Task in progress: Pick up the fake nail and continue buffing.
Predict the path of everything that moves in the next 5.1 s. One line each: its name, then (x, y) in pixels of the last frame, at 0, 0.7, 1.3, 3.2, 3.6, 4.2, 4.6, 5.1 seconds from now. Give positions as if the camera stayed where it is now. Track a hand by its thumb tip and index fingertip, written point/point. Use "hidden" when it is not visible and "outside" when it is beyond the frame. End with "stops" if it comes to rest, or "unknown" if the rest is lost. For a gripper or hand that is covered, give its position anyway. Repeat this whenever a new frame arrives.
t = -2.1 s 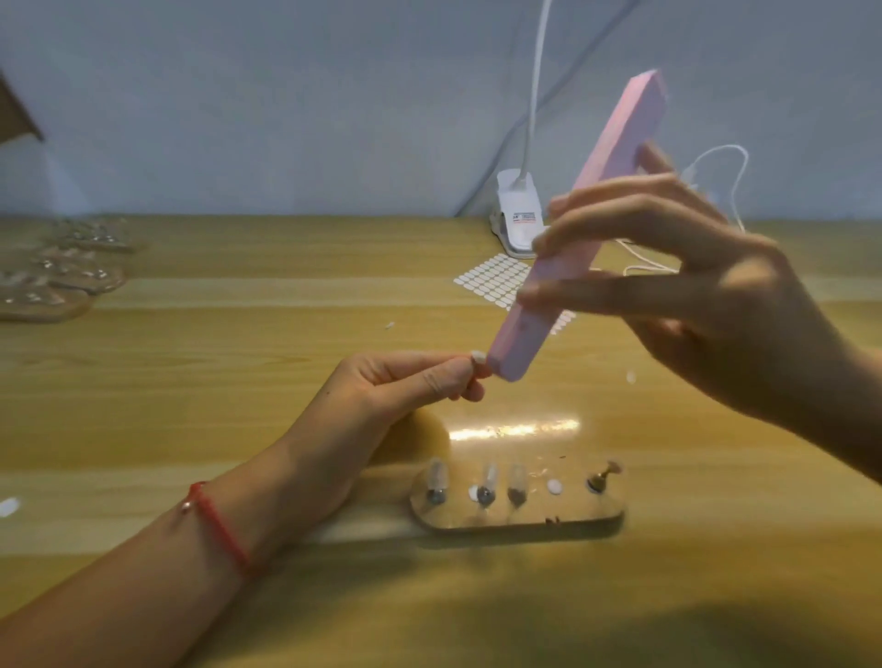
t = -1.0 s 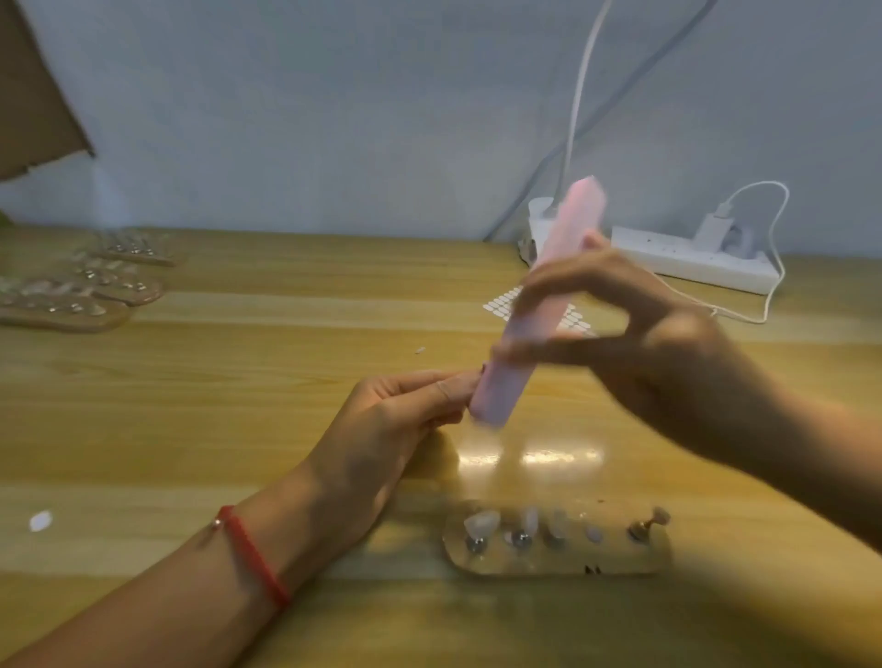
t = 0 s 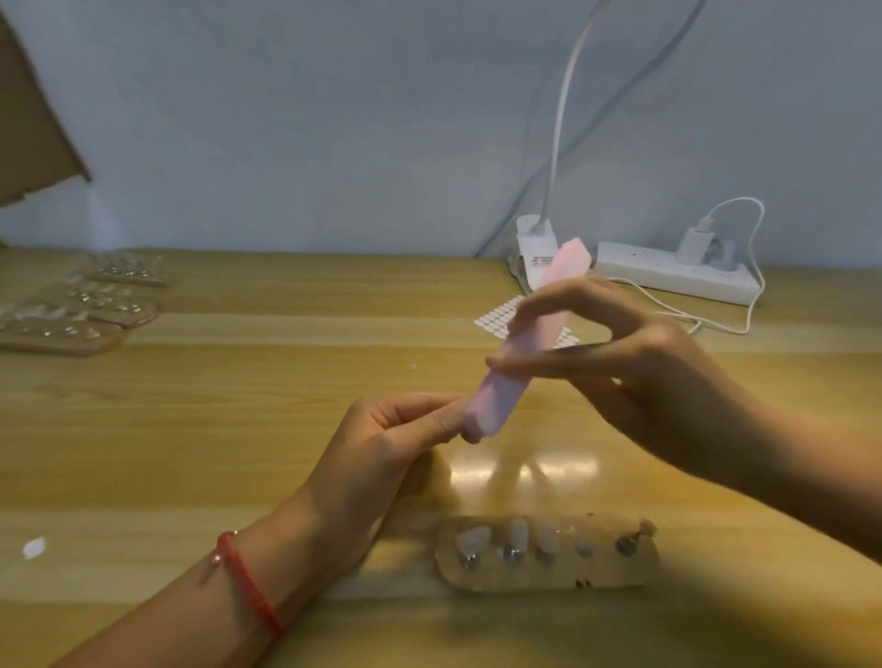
pink nail buffer block: (529, 336) (523, 344) (577, 342) hidden hidden (493, 394) (522, 465) (522, 465)
fake nail on metal holder: hidden hidden (482, 393) hidden hidden hidden (479, 396) (488, 411)
left hand: (488, 422)/(499, 418) (492, 440)/(500, 403) (498, 420)/(498, 397) (477, 427)/(491, 428) (476, 421)/(493, 425) (481, 407)/(485, 424) (474, 407)/(490, 419) (493, 421)/(467, 394)
right hand: (541, 378)/(480, 381) (538, 377)/(481, 376) (593, 372)/(545, 353) unknown

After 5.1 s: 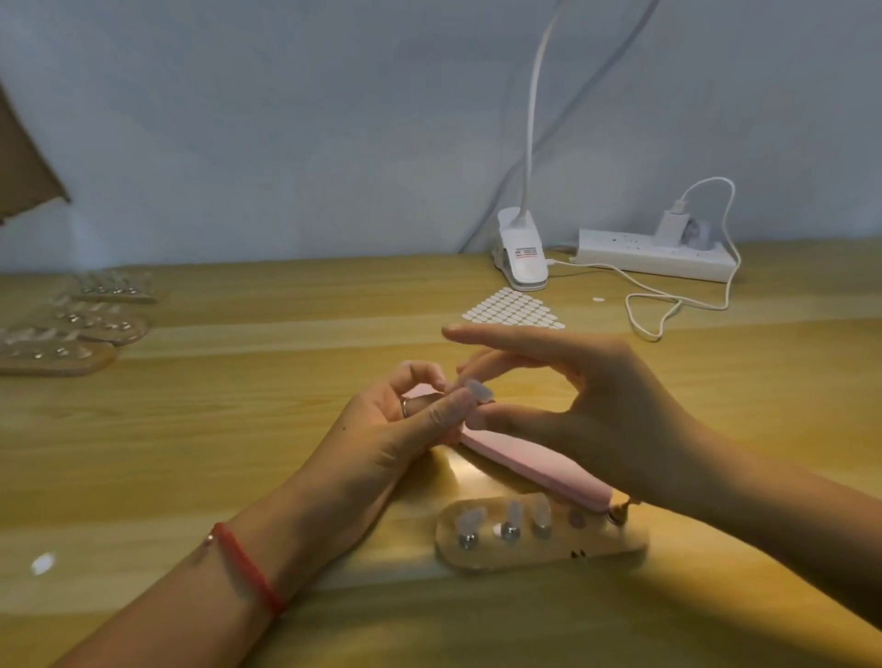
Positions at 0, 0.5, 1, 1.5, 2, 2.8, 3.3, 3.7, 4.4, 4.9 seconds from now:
pink nail buffer block: (510, 449) (510, 449) (510, 449) (566, 346) (629, 398) (523, 285) (513, 313) (506, 362) (478, 374) (489, 361)
fake nail on metal holder: (477, 397) (586, 507) (578, 509) stops
small fake nail on metal holder: (623, 511) (623, 511) (623, 511) (623, 511) (625, 509) (496, 408) (457, 382) (448, 372) hidden hidden
left hand: (480, 404)/(456, 383) (469, 378)/(470, 371) (460, 396)/(462, 372) (461, 403)/(456, 372) (453, 399)/(452, 372) (510, 441)/(490, 389) (456, 387)/(472, 376) (437, 379)/(463, 375) (449, 384)/(464, 375) (459, 383)/(477, 376)
right hand: (471, 423)/(445, 324) (586, 540)/(535, 440) (584, 455)/(542, 390) (571, 368)/(578, 374) (620, 525)/(622, 490) (490, 417)/(511, 392) (565, 322)/(520, 256) (530, 395)/(487, 339) (508, 410)/(464, 362) (515, 394)/(475, 345)

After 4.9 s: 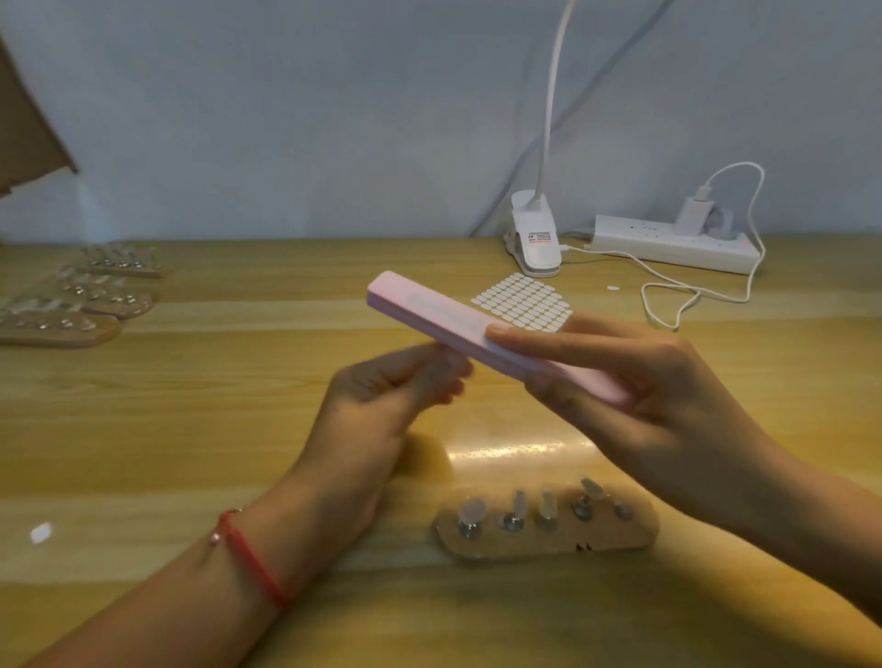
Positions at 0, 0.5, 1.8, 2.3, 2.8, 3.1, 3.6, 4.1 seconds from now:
pink nail buffer block: (499, 344) (502, 335) (503, 313) (505, 290) (508, 268) (483, 315) (498, 264) (488, 302)
left hand: (467, 366)/(485, 360) (479, 364)/(487, 352) (475, 382)/(497, 383) (476, 395)/(488, 384) (472, 381)/(482, 387) (463, 381)/(473, 387) (455, 374)/(466, 394) (452, 376)/(481, 375)
right hand: (525, 380)/(485, 328) (527, 371)/(489, 318) (534, 283)/(473, 278) unknown

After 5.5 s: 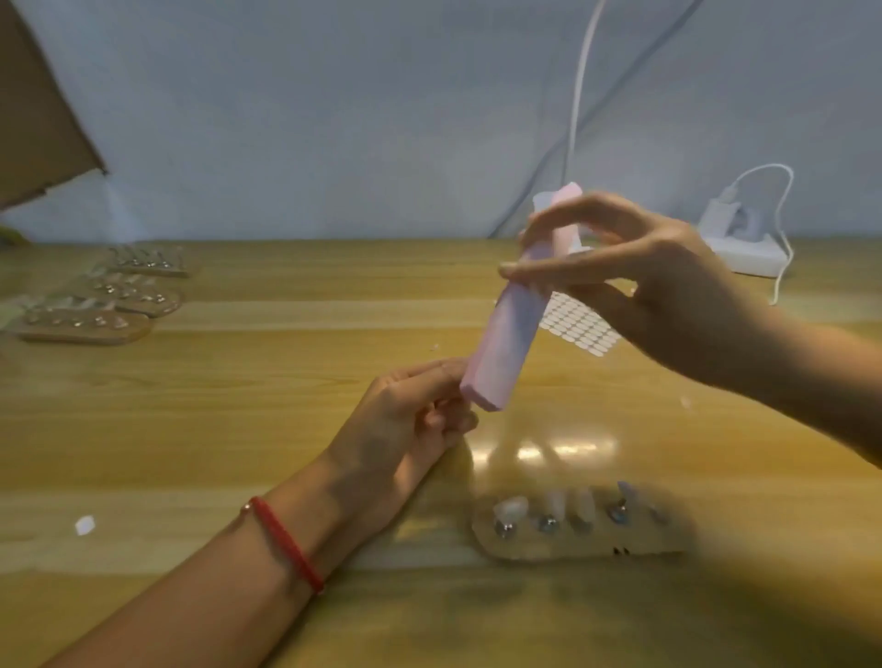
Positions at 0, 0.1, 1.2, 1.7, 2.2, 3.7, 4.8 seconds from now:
pink nail buffer block: (524, 296) (490, 405) (500, 395) (530, 313) (520, 358) (529, 336) (490, 436)
left hand: (498, 388)/(490, 400) (485, 375)/(502, 395) (492, 377)/(531, 373) (491, 386)/(530, 383) (495, 384)/(531, 379) (516, 425)/(535, 375) (509, 383)/(535, 366)
right hand: (543, 289)/(497, 270) (521, 360)/(469, 359) (537, 353)/(481, 352) (561, 299)/(513, 282) (551, 339)/(502, 320) (565, 318)/(524, 278) (540, 399)/(465, 408)

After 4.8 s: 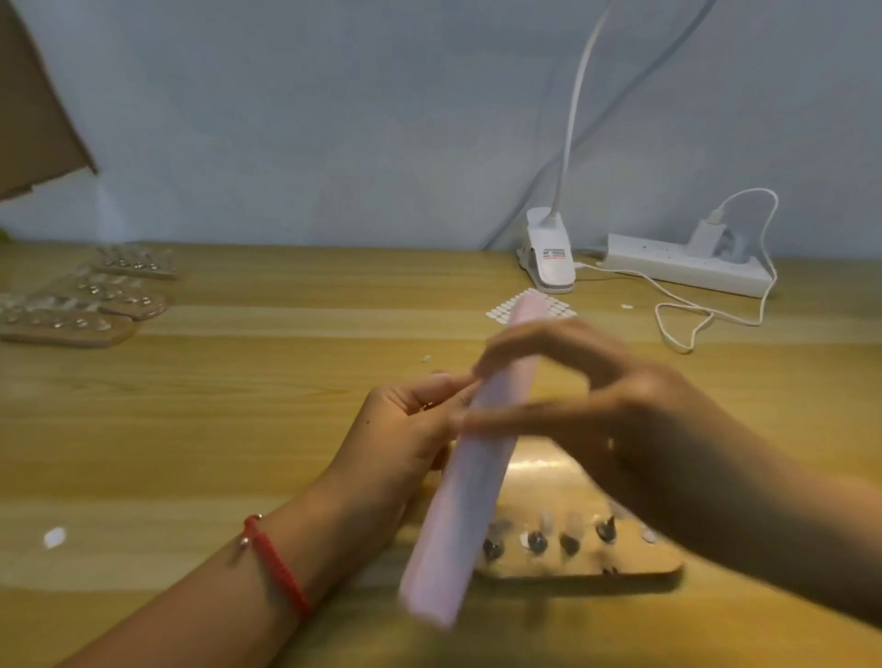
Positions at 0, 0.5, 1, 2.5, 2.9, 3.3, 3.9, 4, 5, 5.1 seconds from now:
pink nail buffer block: (480, 452) (563, 310) (534, 386) (596, 304) (582, 361) (602, 325) (542, 360) (568, 301) (614, 368) (632, 377)
small fake nail on metal holder: hidden hidden hidden (513, 384) (509, 379) hidden hidden hidden (497, 366) (496, 366)
left hand: (501, 398)/(527, 382) (506, 393)/(525, 375) (505, 400)/(524, 382) (513, 412)/(525, 386) (523, 404)/(516, 376) (525, 422)/(535, 403) (518, 405)/(527, 386) (516, 406)/(519, 378) (495, 380)/(510, 364) (500, 380)/(513, 369)
right hand: (530, 414)/(455, 423) (596, 303)/(546, 280) (569, 357)/(510, 352) (626, 295)/(587, 261) (616, 351)/(582, 318) (624, 328)/(585, 296) (563, 356)/(507, 347) (596, 320)/(545, 300) (639, 377)/(600, 336) (612, 380)/(580, 316)

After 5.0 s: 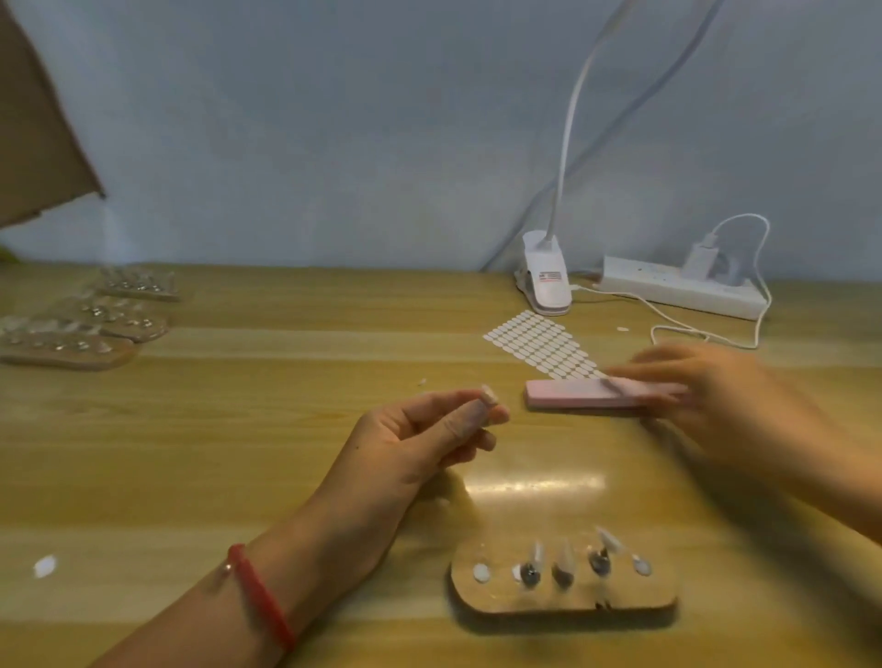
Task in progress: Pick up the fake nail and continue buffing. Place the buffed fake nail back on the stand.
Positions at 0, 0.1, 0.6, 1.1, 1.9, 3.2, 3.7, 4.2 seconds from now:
pink nail buffer block: (609, 394) (625, 405) stops
small fake nail on metal holder: (488, 398) (487, 399) (530, 438) (684, 547) hidden (642, 599) hidden hidden
large fake nail on metal holder: outside outside outside outside outside (506, 505) (493, 544) (482, 578)
left hand: (487, 410)/(503, 393) (492, 411)/(506, 398) (515, 452)/(483, 402) (493, 421)/(484, 394) (479, 404)/(471, 390) (444, 385)/(442, 371) unknown
right hand: (634, 402)/(595, 362) (607, 407)/(573, 343) (518, 448)/(508, 315) (676, 562)/(645, 403) outside (504, 532)/(447, 414) unknown

